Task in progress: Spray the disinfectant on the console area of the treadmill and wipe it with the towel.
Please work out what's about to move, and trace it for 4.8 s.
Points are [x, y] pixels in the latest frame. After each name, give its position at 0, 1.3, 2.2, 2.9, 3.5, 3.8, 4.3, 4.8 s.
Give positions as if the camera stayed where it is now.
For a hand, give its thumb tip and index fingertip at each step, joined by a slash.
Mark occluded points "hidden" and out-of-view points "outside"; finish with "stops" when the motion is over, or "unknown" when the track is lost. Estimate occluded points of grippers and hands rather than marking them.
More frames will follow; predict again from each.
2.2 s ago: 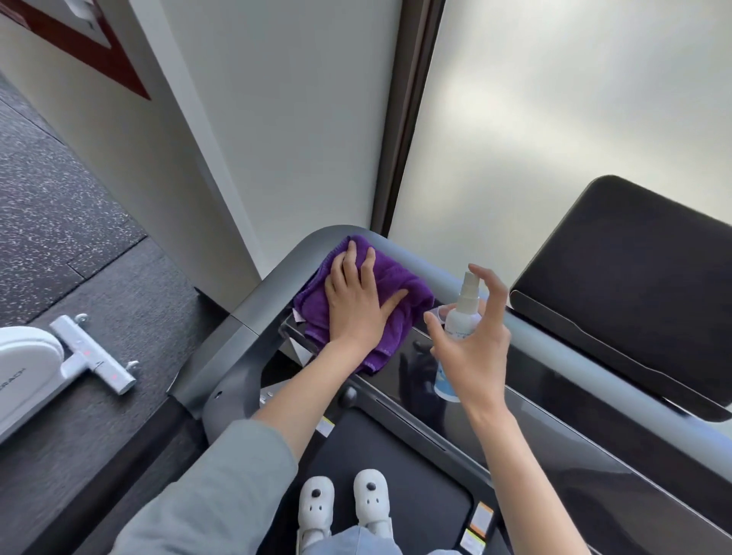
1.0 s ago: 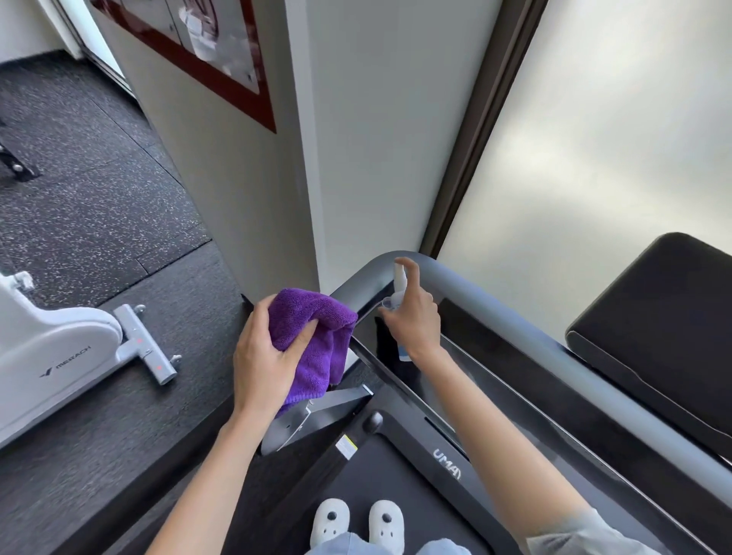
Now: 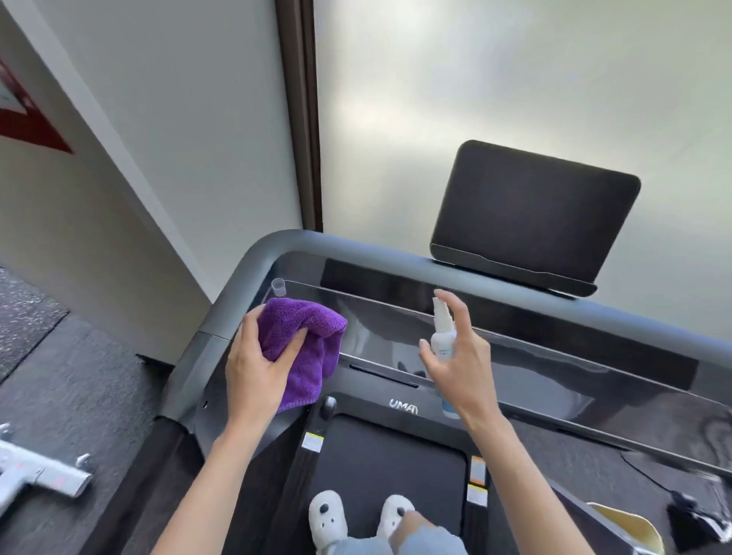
purple towel: [300, 347] [391, 343] [473, 354] [549, 381] [596, 406] [543, 384] [364, 311] [350, 332]
disinfectant spray bottle: [446, 356] [539, 407] [640, 454] [726, 493] outside [694, 446] [547, 378] [500, 372]
left hand: [304, 331]/[276, 308] [402, 326]/[372, 296] [488, 342]/[461, 305] [569, 371]/[539, 329] [622, 399]/[589, 354] [560, 374]/[531, 333] [386, 298]/[355, 266] [394, 338]/[357, 315]
right hand: [427, 342]/[435, 293] [520, 394]/[538, 345] [621, 435]/[660, 392] [706, 471]/outside outside [673, 426]/[720, 381] [528, 362]/[550, 313] [482, 361]/[494, 310]

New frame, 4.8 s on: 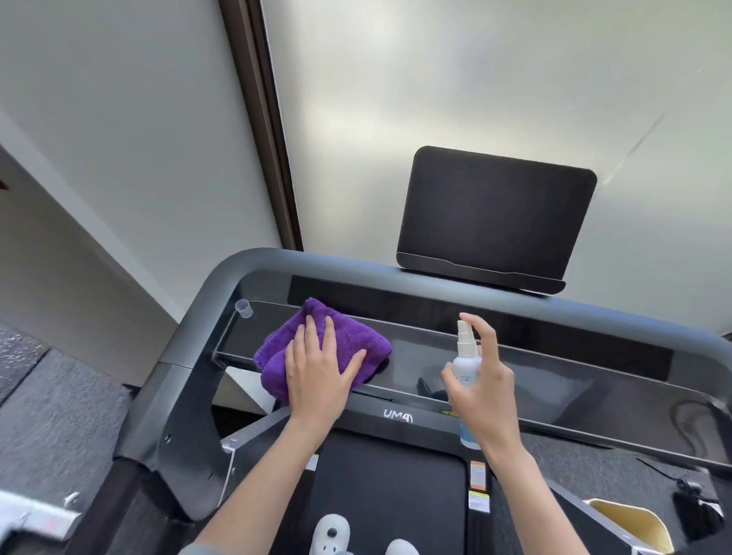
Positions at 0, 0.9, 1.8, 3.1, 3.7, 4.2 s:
purple towel: [319, 349] [333, 317] [392, 337] [437, 346] [462, 341] [520, 353]
disinfectant spray bottle: [468, 380] [461, 379] [471, 379] [606, 406] [655, 413] [708, 421]
left hand: [363, 352]/[327, 330] [371, 304]/[321, 274] [441, 340]/[392, 301] [484, 320]/[434, 299] [507, 317]/[447, 298] [571, 340]/[513, 306]
right hand: [451, 370]/[457, 317] [446, 370]/[453, 318] [455, 367]/[469, 317] [582, 389]/[605, 339] [626, 395]/[652, 349] [677, 401]/[711, 356]

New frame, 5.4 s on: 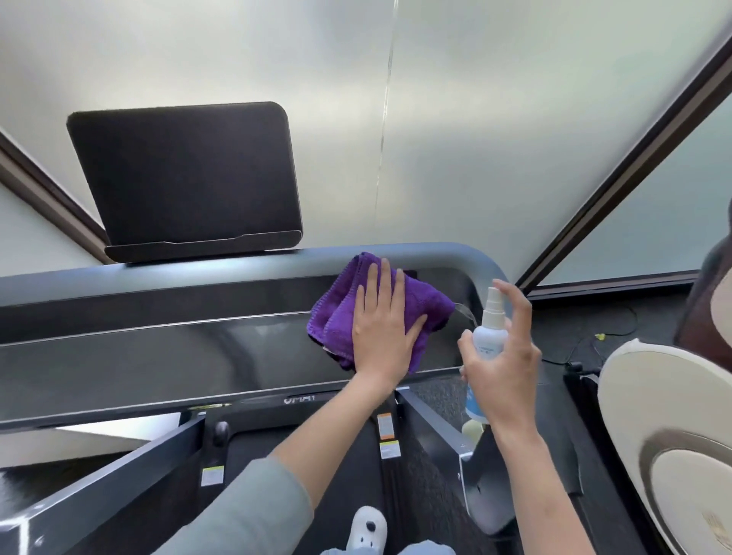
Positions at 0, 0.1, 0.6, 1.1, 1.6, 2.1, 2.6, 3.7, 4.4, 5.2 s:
purple towel: [377, 312] [376, 330] [404, 307] [423, 309] [426, 308] [419, 315] [320, 323] outside [114, 341] [351, 310]
disinfectant spray bottle: [487, 352] [488, 355] [513, 363] [501, 359] [511, 382] [499, 370] [411, 360] [112, 374] [197, 357] [440, 344]
left hand: [420, 313]/[391, 277] [416, 333]/[393, 293] [447, 310]/[431, 269] [464, 327]/[470, 293] [473, 311]/[453, 313] [460, 320]/[447, 320] [351, 324]/[348, 320] [21, 362]/[45, 348] [158, 341]/[159, 336] [395, 316]/[382, 309]
right hand: [470, 333]/[489, 286] [471, 337]/[490, 289] [497, 346]/[520, 298] [484, 339]/[511, 292] [495, 363]/[522, 315] [482, 349]/[508, 304] [399, 342]/[415, 292] [113, 359]/[99, 301] [197, 340]/[188, 286] [426, 326]/[445, 280]

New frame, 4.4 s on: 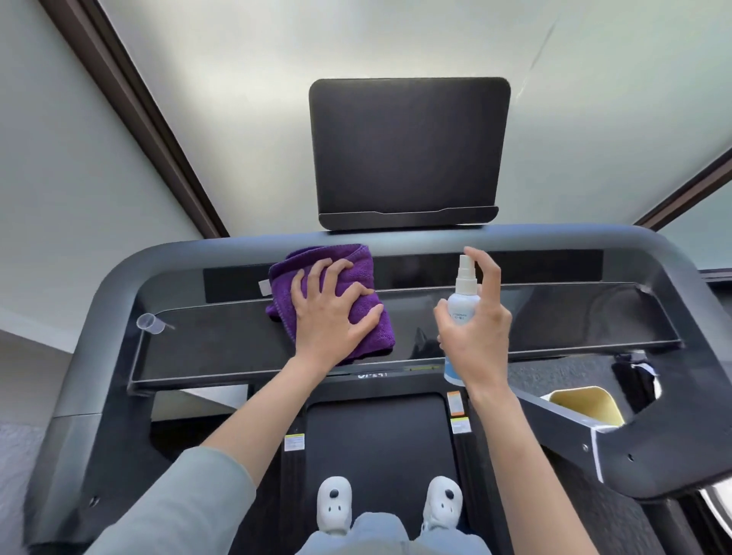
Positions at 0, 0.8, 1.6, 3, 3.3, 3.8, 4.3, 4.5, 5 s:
purple towel: [329, 303] [539, 285] [600, 291] [248, 312] [243, 327] [241, 324] [247, 337] [246, 301] [268, 329]
disinfectant spray bottle: [462, 318] [674, 317] [728, 351] [405, 325] [407, 341] [395, 329] [374, 326] [379, 324] [429, 289]
left hand: [376, 305]/[364, 301] [590, 292]/[567, 285] [650, 304]/[625, 295] [284, 309]/[273, 294] [284, 318]/[261, 307] [274, 293]/[252, 292] [291, 312]/[259, 306] [289, 275]/[254, 276] [322, 314]/[284, 302]
right hand: [446, 303]/[463, 251] [649, 301]/[687, 257] [702, 332]/outside [388, 309]/[393, 253] [388, 327]/[392, 270] [375, 314]/[376, 258] [359, 314]/[357, 256] [365, 310]/[363, 255] [409, 270]/[438, 214]

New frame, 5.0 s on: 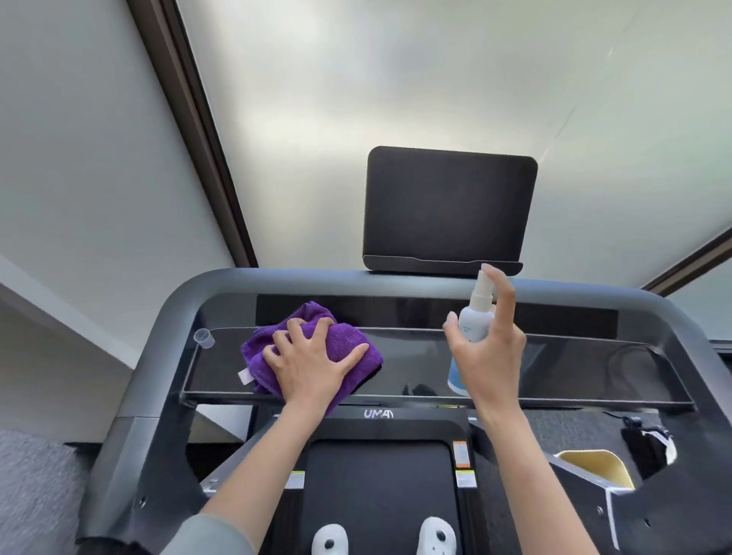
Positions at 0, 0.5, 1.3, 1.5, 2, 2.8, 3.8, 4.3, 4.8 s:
purple towel: [311, 355] [327, 358] [360, 315] [369, 237] [389, 225] [432, 232] [474, 189] [503, 200] [492, 238]
disinfectant spray bottle: [471, 331] [496, 259] [495, 270] [508, 260] [513, 260] [543, 267] [569, 256] [575, 261] [594, 274]
left hand: [364, 345]/[325, 331] [386, 351]/[336, 327] [394, 291]/[355, 280] [402, 213]/[363, 206] [421, 226]/[385, 206] [462, 237]/[437, 210] [515, 185]/[489, 159] [537, 188]/[510, 167] [527, 237]/[503, 215]
right hand: [452, 312]/[484, 268] [487, 244]/[503, 202] [481, 257]/[496, 214] [491, 247]/[509, 202] [494, 249]/[514, 205] [523, 253]/[546, 211] [548, 244]/[574, 202] [554, 249]/[580, 206] [572, 260]/[604, 219]

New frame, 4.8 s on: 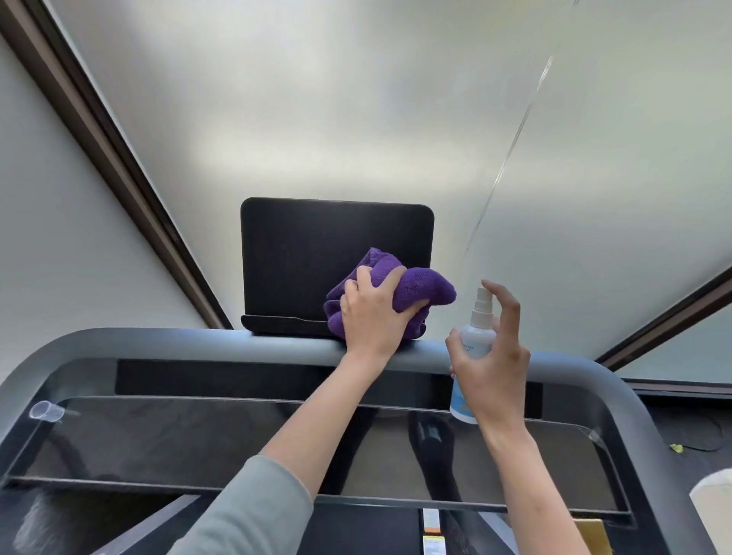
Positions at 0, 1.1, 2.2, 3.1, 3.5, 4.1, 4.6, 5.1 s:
purple towel: [385, 296] [321, 340] [351, 336] [145, 429] [138, 403] [124, 431] [128, 430] [172, 423]
disinfectant spray bottle: [474, 352] [413, 377] [449, 397] [311, 403] [307, 423] [305, 421] [294, 433] [319, 445]
left hand: [424, 296]/[400, 270] [361, 322]/[326, 311] [408, 322]/[368, 311] [193, 421]/[173, 385] [180, 392]/[148, 356] [157, 406]/[132, 377] [170, 408]/[147, 366] [222, 399]/[186, 360]
right hand: [455, 331]/[481, 286] [398, 355]/[416, 307] [432, 372]/[460, 329] [298, 379]/[309, 330] [294, 398]/[306, 346] [293, 395]/[305, 345] [283, 406]/[293, 353] [305, 414]/[319, 365]

